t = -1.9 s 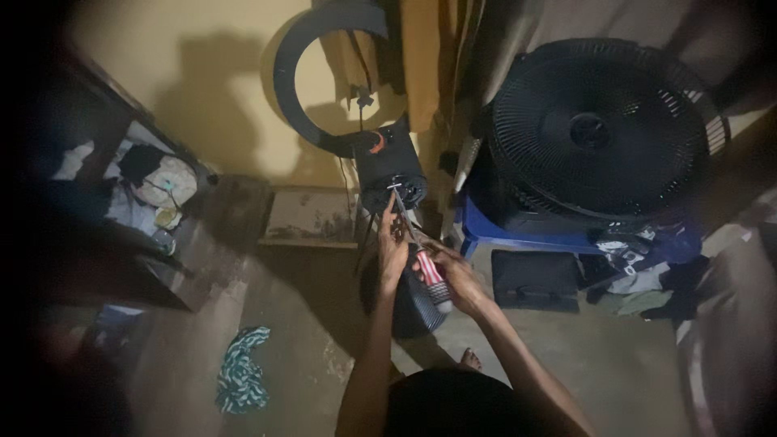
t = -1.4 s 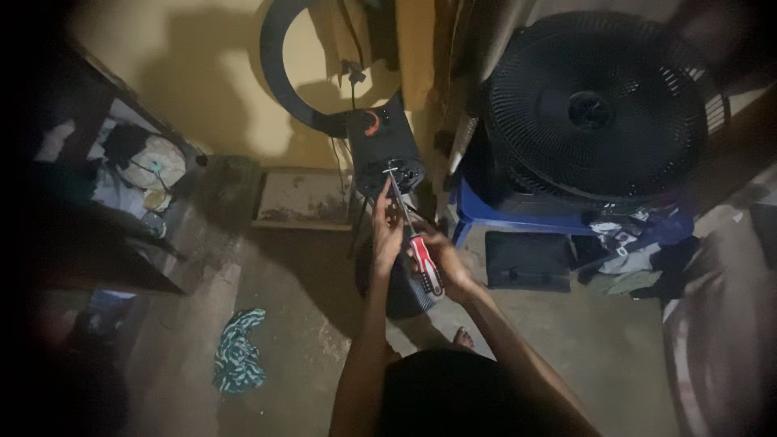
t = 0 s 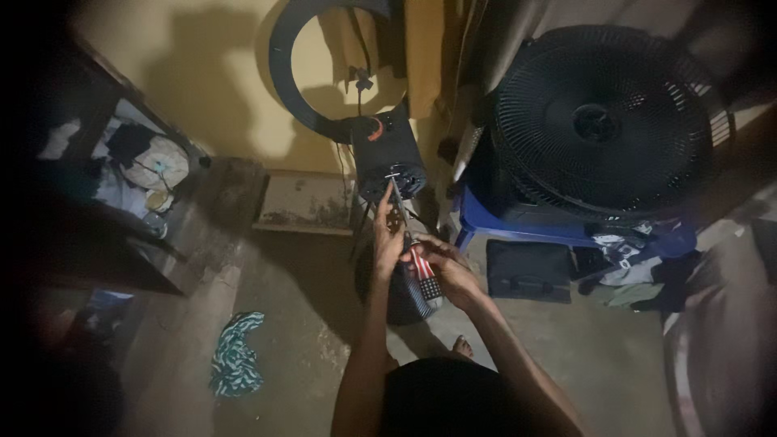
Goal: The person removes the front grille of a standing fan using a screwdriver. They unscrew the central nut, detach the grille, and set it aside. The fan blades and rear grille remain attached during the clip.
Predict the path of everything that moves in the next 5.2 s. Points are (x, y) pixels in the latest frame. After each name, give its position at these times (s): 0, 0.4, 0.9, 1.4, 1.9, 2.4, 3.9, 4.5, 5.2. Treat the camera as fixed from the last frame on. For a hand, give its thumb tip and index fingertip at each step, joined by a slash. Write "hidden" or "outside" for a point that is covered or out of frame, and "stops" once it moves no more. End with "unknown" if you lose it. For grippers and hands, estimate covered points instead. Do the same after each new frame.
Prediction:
screwdriver with stars-and-stripes handle: (418, 257) (421, 223) (427, 253) (422, 253) (422, 231) (427, 249) (419, 258) (421, 253) (414, 253)
right hand: (424, 254)/(416, 239) (436, 246)/(436, 234) (429, 250)/(417, 247) (436, 251)/(420, 254) (426, 271)/(437, 263) (436, 246)/(420, 246) (430, 253)/(416, 258) (433, 254)/(420, 254) (419, 249)/(407, 255)

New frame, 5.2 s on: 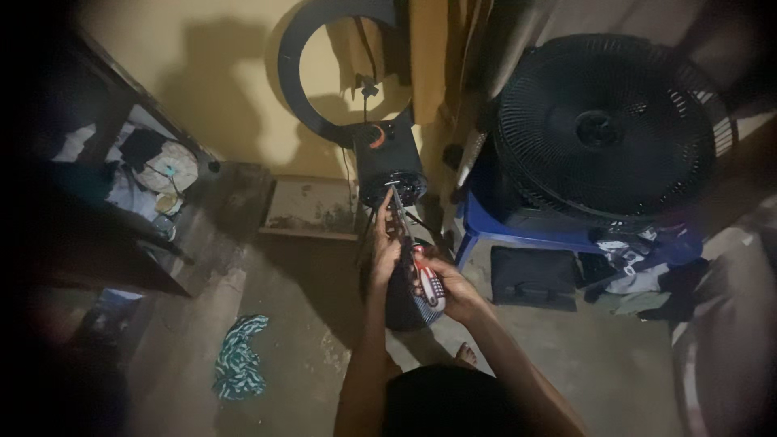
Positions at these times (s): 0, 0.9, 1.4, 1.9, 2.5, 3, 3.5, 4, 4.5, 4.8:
right hand: (424, 256)/(412, 261) (419, 262)/(410, 267) (418, 282)/(410, 285) (429, 274)/(422, 285) (428, 272)/(422, 276) (429, 274)/(422, 273) (435, 267)/(416, 274) (426, 273)/(415, 272) (426, 269)/(420, 267) (426, 269)/(412, 274)

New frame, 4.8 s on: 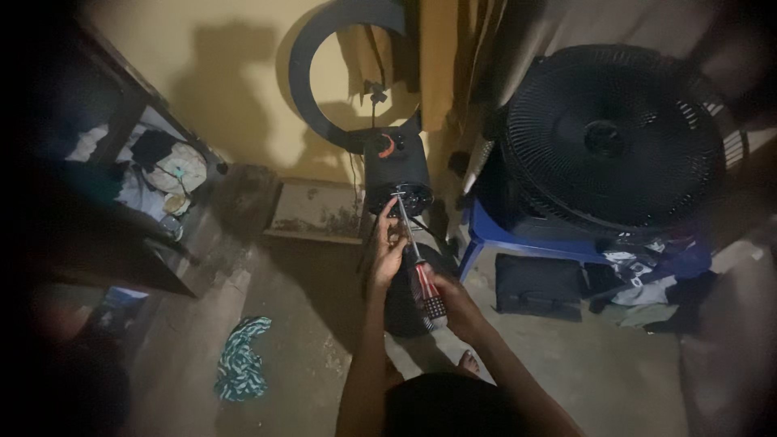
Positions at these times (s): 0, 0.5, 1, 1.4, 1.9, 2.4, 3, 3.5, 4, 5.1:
screwdriver with stars-and-stripes handle: (422, 271) (428, 266) (423, 265) (423, 267) (421, 267) (425, 265) (425, 265) (431, 270) (437, 274) (437, 276)
left hand: (412, 234)/(394, 200) (412, 231)/(394, 198) (413, 232)/(394, 198) (412, 231)/(395, 199) (412, 233)/(394, 200) (412, 232)/(393, 200) (413, 232)/(394, 199) (407, 230)/(397, 206) (406, 228)/(413, 211) (406, 231)/(413, 210)
right hand: (430, 272)/(416, 277) (428, 265)/(423, 275) (433, 265)/(414, 273) (434, 262)/(416, 275) (433, 265)/(414, 275) (428, 264)/(420, 271) (436, 263)/(413, 270) (442, 267)/(417, 273) (445, 270)/(430, 283) (444, 271)/(434, 291)

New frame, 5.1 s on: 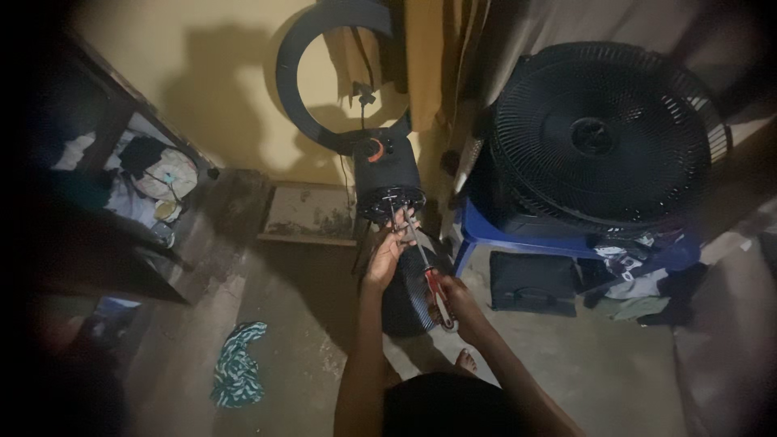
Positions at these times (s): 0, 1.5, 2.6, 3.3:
right hand: (437, 270)/(429, 291) (437, 273)/(421, 280) stops

